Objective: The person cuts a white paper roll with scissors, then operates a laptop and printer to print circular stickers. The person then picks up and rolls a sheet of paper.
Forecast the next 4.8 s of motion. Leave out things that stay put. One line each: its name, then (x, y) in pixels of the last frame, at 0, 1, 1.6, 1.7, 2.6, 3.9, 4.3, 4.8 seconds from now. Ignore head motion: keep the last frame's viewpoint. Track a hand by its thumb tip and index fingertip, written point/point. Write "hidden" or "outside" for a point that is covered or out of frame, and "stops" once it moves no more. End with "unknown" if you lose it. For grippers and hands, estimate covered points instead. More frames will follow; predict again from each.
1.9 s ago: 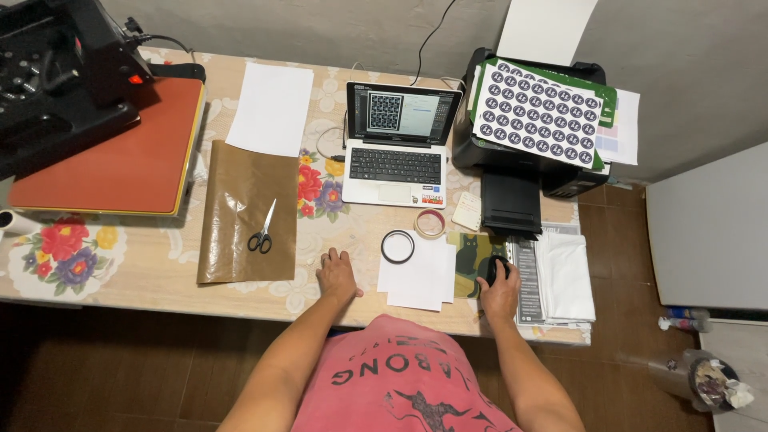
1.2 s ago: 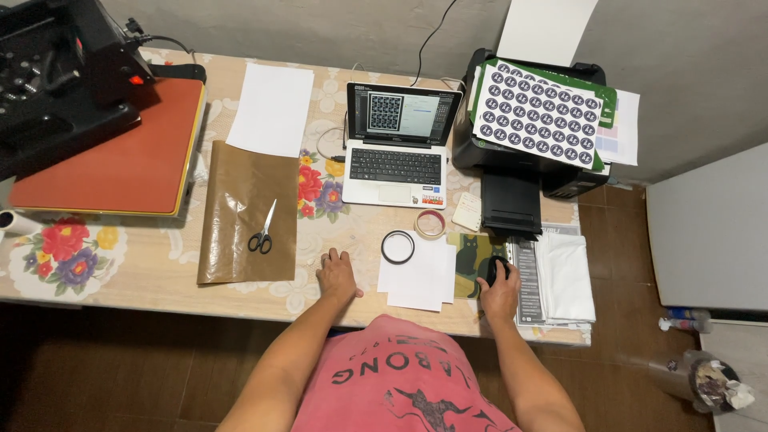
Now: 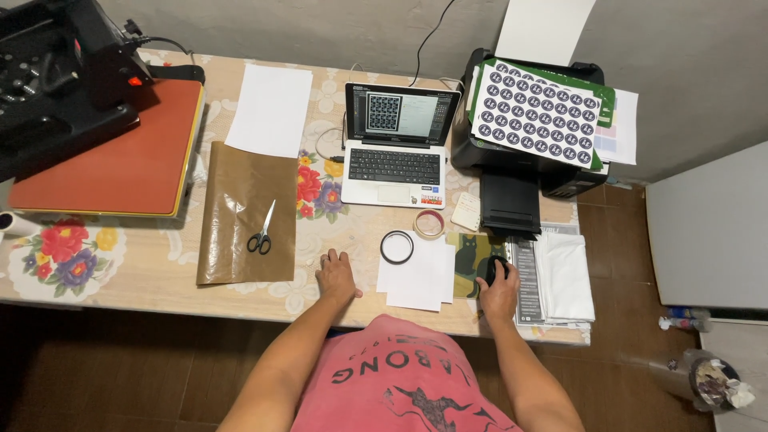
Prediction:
right hand: (478, 276)/(498, 259) (478, 277)/(498, 260) (477, 277)/(497, 259) (477, 277)/(498, 259) (477, 277)/(499, 260) (477, 278)/(496, 257) (478, 277)/(497, 256) (480, 294)/(505, 268)

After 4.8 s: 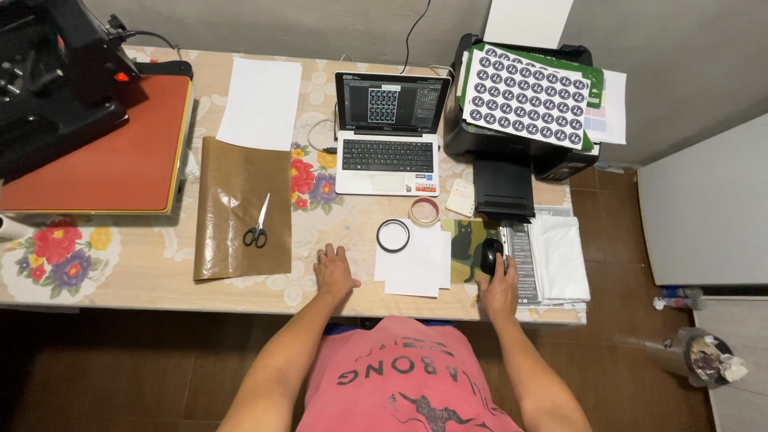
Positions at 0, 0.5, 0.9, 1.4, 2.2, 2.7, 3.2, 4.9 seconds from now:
left hand: (359, 284)/(341, 256) (364, 281)/(340, 256) (427, 186)/(416, 181) (487, 242)/(480, 241) (436, 247)/(431, 248) (382, 271)/(361, 255) (380, 271)/(361, 254) outside/(494, 1)
right hand: (476, 279)/(499, 253) (490, 273)/(501, 262) (528, 261)/(527, 258) (519, 271)/(524, 278) (489, 255)/(493, 253) (482, 258)/(496, 235) (480, 261)/(493, 238) (569, 275)/(569, 274)

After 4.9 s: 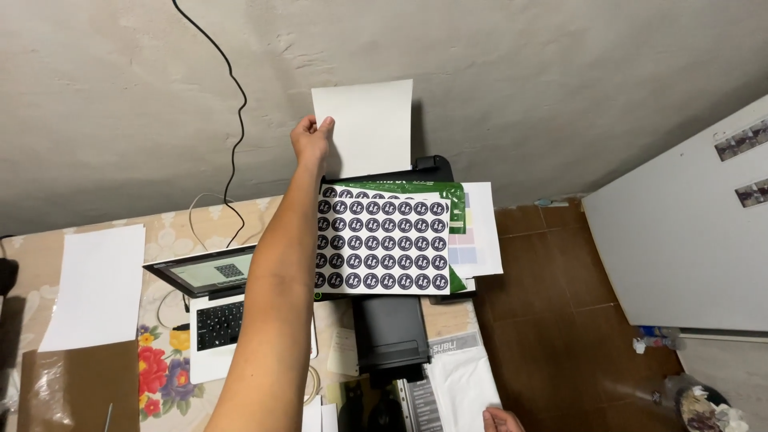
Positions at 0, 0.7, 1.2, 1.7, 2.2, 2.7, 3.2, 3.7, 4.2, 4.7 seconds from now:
stack of white paper sheets: (365, 128) (375, 138) outside outside outside outside outside outside outside outside
left hand: (331, 117)/(326, 123) (340, 61)/(337, 64) outside outside outside outside outside outside outside outside
right hand: (486, 410)/(487, 405) (495, 255)/(523, 214) outside outside outside outside outside outside outside outside

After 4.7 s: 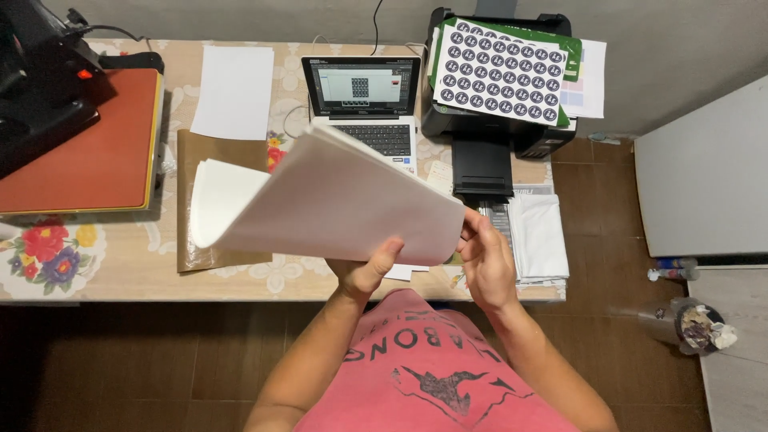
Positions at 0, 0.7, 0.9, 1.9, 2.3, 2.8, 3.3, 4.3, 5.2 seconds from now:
stack of white paper sheets: (336, 202) (342, 271) (365, 283) (360, 210) (338, 180) (304, 195) (330, 254) (347, 144) (334, 146)
left hand: (398, 247)/(354, 209) (434, 276)/(373, 210) (425, 275)/(360, 210) (410, 252)/(369, 209) (360, 218)/(329, 178) (359, 232)/(293, 208) (418, 244)/(344, 205) (373, 191)/(327, 150) (323, 174)/(302, 145)
right hand: (486, 214)/(446, 201) (482, 209)/(436, 203) (494, 222)/(434, 227) (484, 203)/(454, 233) (483, 193)/(448, 196) (479, 218)/(465, 197) (476, 202)/(434, 182) (456, 215)/(442, 224) (437, 229)/(441, 213)

